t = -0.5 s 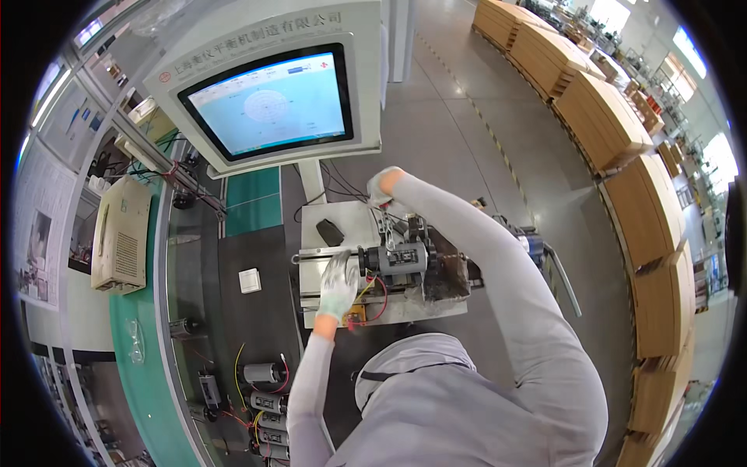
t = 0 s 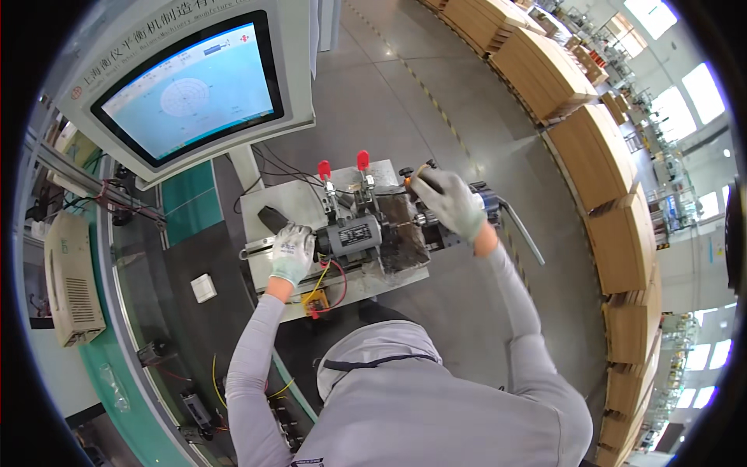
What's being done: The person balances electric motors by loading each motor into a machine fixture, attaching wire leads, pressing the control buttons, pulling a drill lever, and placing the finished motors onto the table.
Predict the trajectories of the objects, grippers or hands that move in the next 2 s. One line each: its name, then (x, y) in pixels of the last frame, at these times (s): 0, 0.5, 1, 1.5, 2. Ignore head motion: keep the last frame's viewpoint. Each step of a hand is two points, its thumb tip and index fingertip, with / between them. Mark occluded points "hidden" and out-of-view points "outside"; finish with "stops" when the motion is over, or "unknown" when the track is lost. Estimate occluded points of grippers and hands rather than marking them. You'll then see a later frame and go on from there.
grey electric motor with red and yellow leads: (351, 236) (351, 236) (353, 239) (209, 288) (157, 280)
small black shaft attachment: hidden (394, 229) (401, 250) (418, 319) (428, 369)
left hand: (311, 237)/(307, 232) (317, 243)/(312, 231) (363, 247)/(352, 236) (217, 304)/(198, 287) (154, 303)/(148, 309)
right hand: (414, 190)/(415, 183) (397, 231)/(399, 227) (393, 259)/(390, 252) (413, 318)/(415, 325) (424, 366)/(422, 374)

